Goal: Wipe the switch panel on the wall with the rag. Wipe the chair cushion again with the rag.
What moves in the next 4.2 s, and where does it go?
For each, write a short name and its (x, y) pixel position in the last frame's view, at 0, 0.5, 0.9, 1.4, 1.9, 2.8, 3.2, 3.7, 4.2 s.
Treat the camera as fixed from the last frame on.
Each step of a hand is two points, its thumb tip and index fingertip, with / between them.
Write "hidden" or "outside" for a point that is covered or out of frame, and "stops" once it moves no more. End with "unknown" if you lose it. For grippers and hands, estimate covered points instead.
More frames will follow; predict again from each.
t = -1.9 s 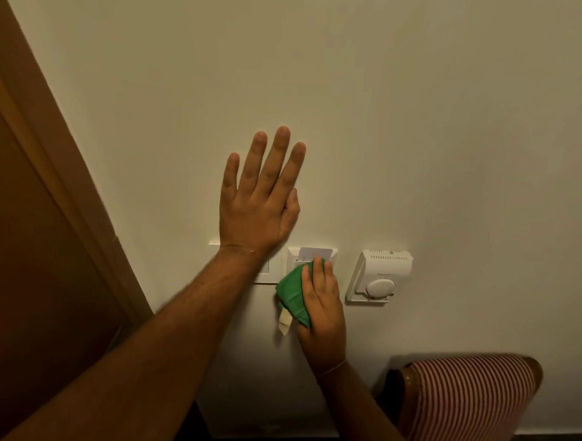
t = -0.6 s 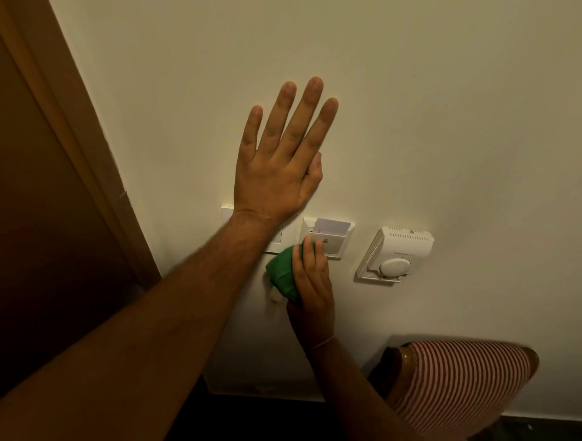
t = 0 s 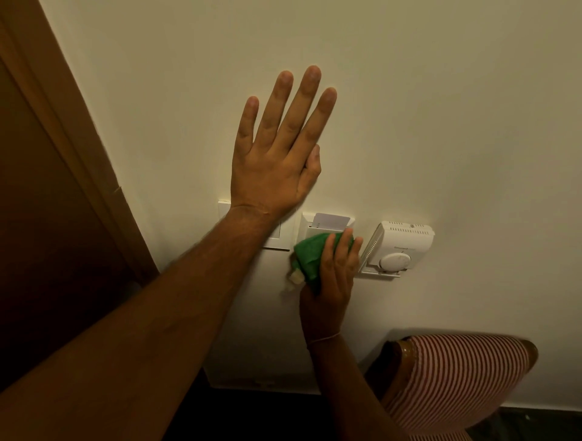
green rag with white tag: (318, 258) (336, 254) (289, 249) (319, 268) (283, 262) (395, 245) (437, 389) outside outside
left hand: (306, 142)/(317, 89) (307, 143)/(318, 88) (304, 141)/(312, 82) (303, 141)/(311, 86) (306, 138)/(319, 80) (325, 242)/(315, 186) (367, 388)/(364, 345) outside/(364, 424) outside/(369, 419)
right hand: (307, 256)/(334, 234) (322, 253)/(355, 232) (286, 252)/(298, 221) (310, 263)/(334, 243) (279, 272)/(290, 234) (399, 263)/(413, 210) (442, 410)/(451, 365) outside outside/(402, 438)

